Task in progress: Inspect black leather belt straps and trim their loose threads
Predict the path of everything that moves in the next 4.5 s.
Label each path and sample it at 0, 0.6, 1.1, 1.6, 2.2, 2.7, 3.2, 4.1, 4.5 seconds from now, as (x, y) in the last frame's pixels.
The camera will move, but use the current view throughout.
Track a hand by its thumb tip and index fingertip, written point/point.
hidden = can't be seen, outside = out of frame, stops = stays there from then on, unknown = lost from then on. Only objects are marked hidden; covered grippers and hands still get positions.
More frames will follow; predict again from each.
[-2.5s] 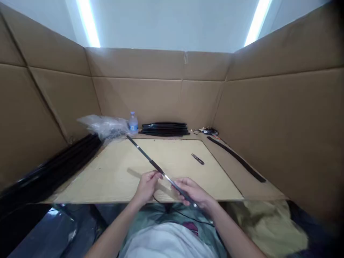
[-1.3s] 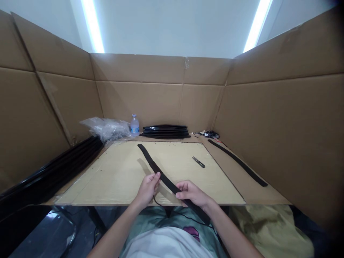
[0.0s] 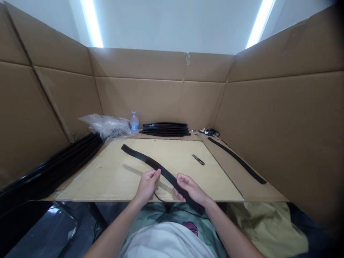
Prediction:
right hand: (177, 181)/(179, 184) (175, 196)/(173, 189) (177, 180)/(177, 182) (174, 186)/(171, 179) (177, 182)/(171, 175) (174, 191)/(171, 185) (176, 179)/(176, 181) (174, 182)/(174, 181) (174, 195)/(171, 184)

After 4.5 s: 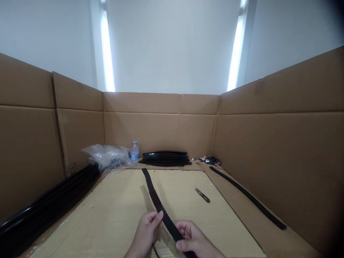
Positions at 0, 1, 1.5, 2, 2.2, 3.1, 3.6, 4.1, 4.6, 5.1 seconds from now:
left hand: (164, 212)/(160, 228) (165, 214)/(161, 227) (163, 211)/(161, 227) (166, 215)/(164, 232) (166, 215)/(164, 231) (166, 214)/(164, 228) (166, 214)/(163, 229) (169, 219)/(163, 234) (168, 218)/(162, 231) (169, 219)/(163, 235)
right hand: (177, 249)/(174, 231) (177, 242)/(175, 231) (178, 226)/(180, 228) (177, 252)/(179, 236) (178, 230)/(181, 231) (176, 243)/(172, 231) (180, 221)/(179, 233) (176, 242)/(181, 239) (179, 228)/(177, 227) (176, 243)/(181, 234)

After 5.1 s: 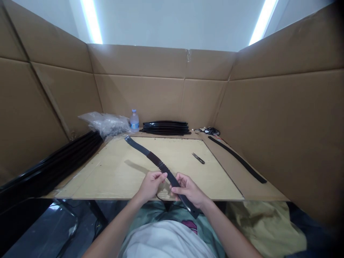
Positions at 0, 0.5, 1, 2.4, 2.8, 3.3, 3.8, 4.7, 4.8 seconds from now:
black curved strap with cord wrapping: (165, 169) (164, 174) (166, 171) (169, 171) (169, 174) (168, 173) (170, 174) stops
left hand: (167, 174)/(162, 184) (168, 177)/(167, 183) (169, 177)/(164, 187) (176, 180)/(176, 183) (176, 182)/(178, 184) (174, 181)/(174, 182) (176, 183)/(178, 178) (174, 187)/(174, 182) (175, 189)/(176, 185)
right hand: (173, 189)/(177, 184) (173, 187)/(171, 181) (175, 182)/(179, 182) (177, 178)/(177, 184) (176, 179)/(178, 183) (177, 178)/(182, 188) (178, 179)/(183, 188) (172, 196)/(175, 190) (172, 197)/(178, 190)

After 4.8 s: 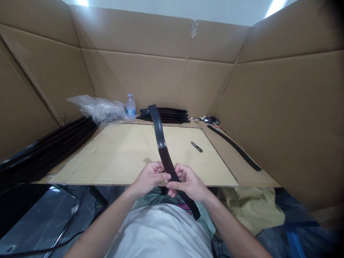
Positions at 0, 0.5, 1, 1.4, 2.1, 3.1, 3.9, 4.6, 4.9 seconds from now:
black curved strap with cord wrapping: (168, 163) (168, 162) (166, 161) (163, 163) (159, 159) (159, 156) (160, 159) (163, 158) (160, 160)
left hand: (172, 176)/(173, 173) (170, 169)/(168, 173) (165, 162)/(161, 169) (168, 167)/(168, 170) (157, 156)/(155, 166) (158, 157)/(154, 168) (160, 158)/(155, 168) (163, 162)/(157, 172) (164, 163)/(162, 169)
right hand: (169, 184)/(176, 177) (175, 168)/(177, 176) (173, 169)/(173, 167) (169, 178)/(166, 168) (174, 173)/(167, 164) (170, 169)/(170, 167) (170, 172)/(171, 170) (171, 169)/(175, 171) (170, 172)/(168, 167)

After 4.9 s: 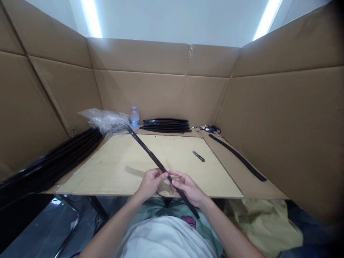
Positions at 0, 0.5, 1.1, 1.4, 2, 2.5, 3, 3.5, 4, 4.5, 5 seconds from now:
left hand: (167, 173)/(165, 179) (167, 172)/(163, 182) (169, 176)/(164, 186) (168, 173)/(164, 184) (169, 176)/(165, 185) (167, 174)/(164, 183) (169, 177)/(163, 186) (169, 174)/(169, 185) (169, 176)/(168, 184) (170, 178)/(170, 183) (171, 180)/(168, 189)
right hand: (173, 182)/(171, 177) (176, 175)/(176, 180) (173, 186)/(177, 182) (176, 176)/(177, 178) (171, 186)/(169, 184) (173, 180)/(170, 181) (172, 187)/(179, 183) (174, 179)/(178, 181) (172, 185)/(172, 180) (174, 183)/(172, 177) (172, 189)/(177, 184)

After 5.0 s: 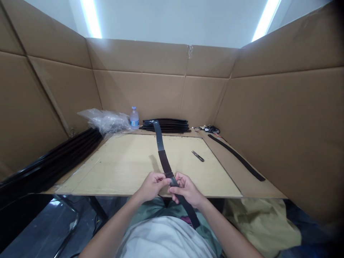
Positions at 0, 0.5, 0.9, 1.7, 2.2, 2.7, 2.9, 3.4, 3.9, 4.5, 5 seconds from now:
left hand: (170, 180)/(168, 188) (172, 180)/(174, 181) (170, 178)/(169, 187) (170, 179)/(167, 188) (171, 181)/(170, 185) (169, 175)/(167, 187) (169, 179)/(167, 186) (170, 178)/(169, 190) (171, 181)/(173, 186) (172, 181)/(174, 188) (171, 181)/(170, 191)
right hand: (171, 189)/(176, 184) (171, 189)/(170, 175) (173, 180)/(175, 181) (170, 188)/(177, 184) (170, 188)/(171, 179) (175, 178)/(175, 183) (170, 188)/(171, 178) (172, 182)/(176, 181) (170, 189)/(169, 181) (174, 182)/(173, 182) (170, 186)/(173, 184)

